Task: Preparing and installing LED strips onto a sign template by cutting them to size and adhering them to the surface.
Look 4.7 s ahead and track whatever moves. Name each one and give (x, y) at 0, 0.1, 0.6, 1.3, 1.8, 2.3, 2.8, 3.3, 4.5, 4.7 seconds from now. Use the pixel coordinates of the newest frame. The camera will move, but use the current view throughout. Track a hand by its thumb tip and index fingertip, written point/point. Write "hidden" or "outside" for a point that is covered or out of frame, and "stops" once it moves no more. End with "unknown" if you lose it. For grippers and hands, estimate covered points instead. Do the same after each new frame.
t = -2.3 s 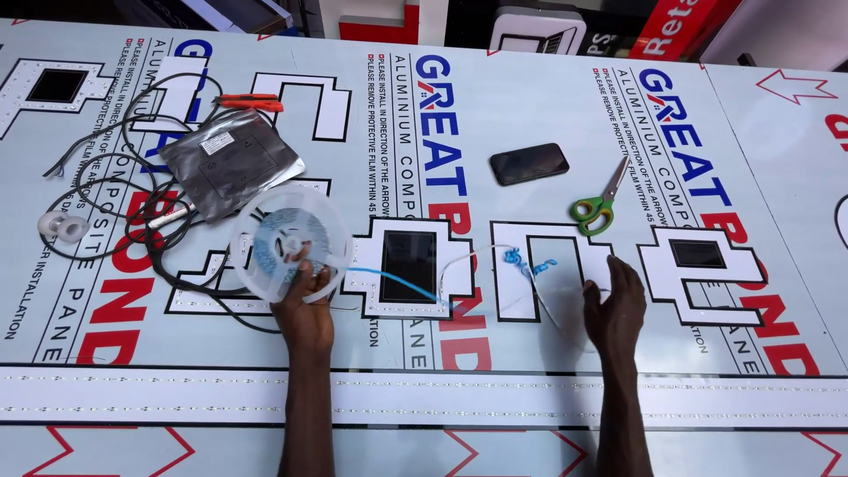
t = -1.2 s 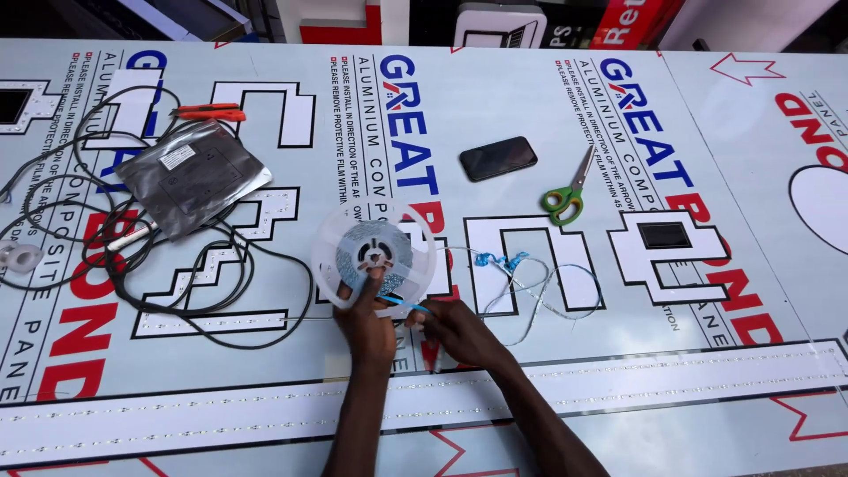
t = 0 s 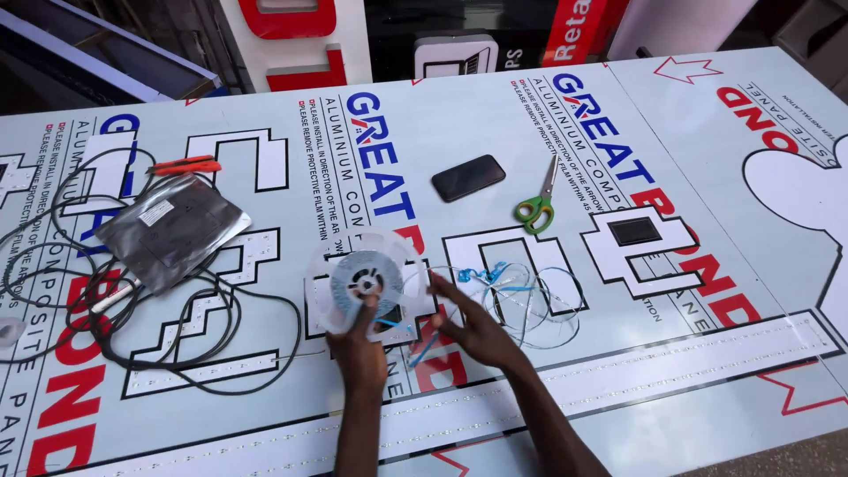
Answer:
white plastic LED strip reel: (367, 285) (379, 281) (289, 294) (274, 297) (251, 302) (360, 284) (380, 279) (336, 286) (281, 303) (421, 298)
unwound LED strip with blue backing: (510, 305) (507, 302) (514, 296) (522, 293) (524, 296) (534, 294) (532, 296) (538, 295) stops
left hand: (374, 294)/(345, 280) (387, 288)/(362, 278) (300, 304)/(285, 299) (286, 304)/(275, 301) (264, 304)/(254, 301) (346, 291)/(331, 284) (382, 291)/(366, 282) (347, 296)/(327, 290) (297, 308)/(289, 307) (417, 309)/(407, 298)
right hand: (434, 320)/(430, 281) (409, 334)/(406, 337) (519, 287)/(536, 262) (514, 278)/(534, 252) (530, 275)/(518, 285) (448, 311)/(439, 330) (423, 325)/(423, 329) (483, 298)/(494, 269) (564, 289)/(570, 280) (483, 311)/(474, 303)

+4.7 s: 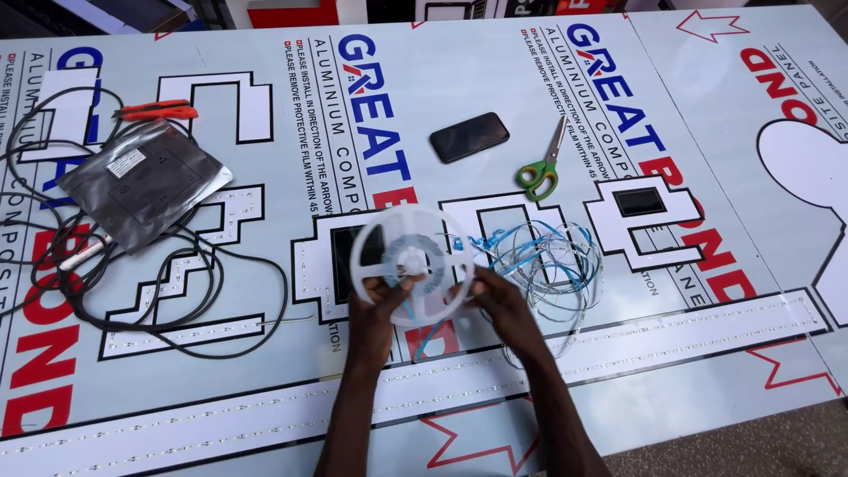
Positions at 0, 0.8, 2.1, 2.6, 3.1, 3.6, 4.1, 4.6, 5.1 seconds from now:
white plastic LED strip reel: (412, 264) (682, 135) stops
left hand: (408, 277)/(397, 265) (392, 292)/(392, 284) (404, 295)/(403, 292) (403, 296)/(402, 289) (399, 283)/(397, 276) (404, 267)/(396, 249) (404, 273)/(388, 240) (402, 272)/(403, 257) (399, 270)/(405, 265)
right hand: (478, 281)/(468, 271) (414, 272)/(401, 258) (413, 257)/(397, 246) (407, 252)/(397, 246) (404, 251)/(394, 245) (406, 248)/(399, 242) (401, 251)/(391, 242) (424, 258)/(420, 256) (424, 262)/(424, 262)

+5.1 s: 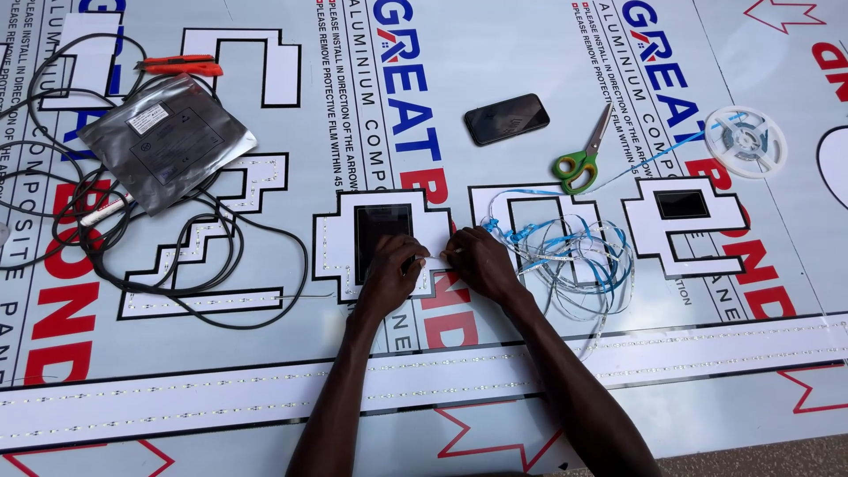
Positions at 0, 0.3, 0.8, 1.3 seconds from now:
left hand: (422, 262)/(429, 257) (421, 262)/(428, 264) (421, 267)/(429, 267) (436, 276)/(440, 259)

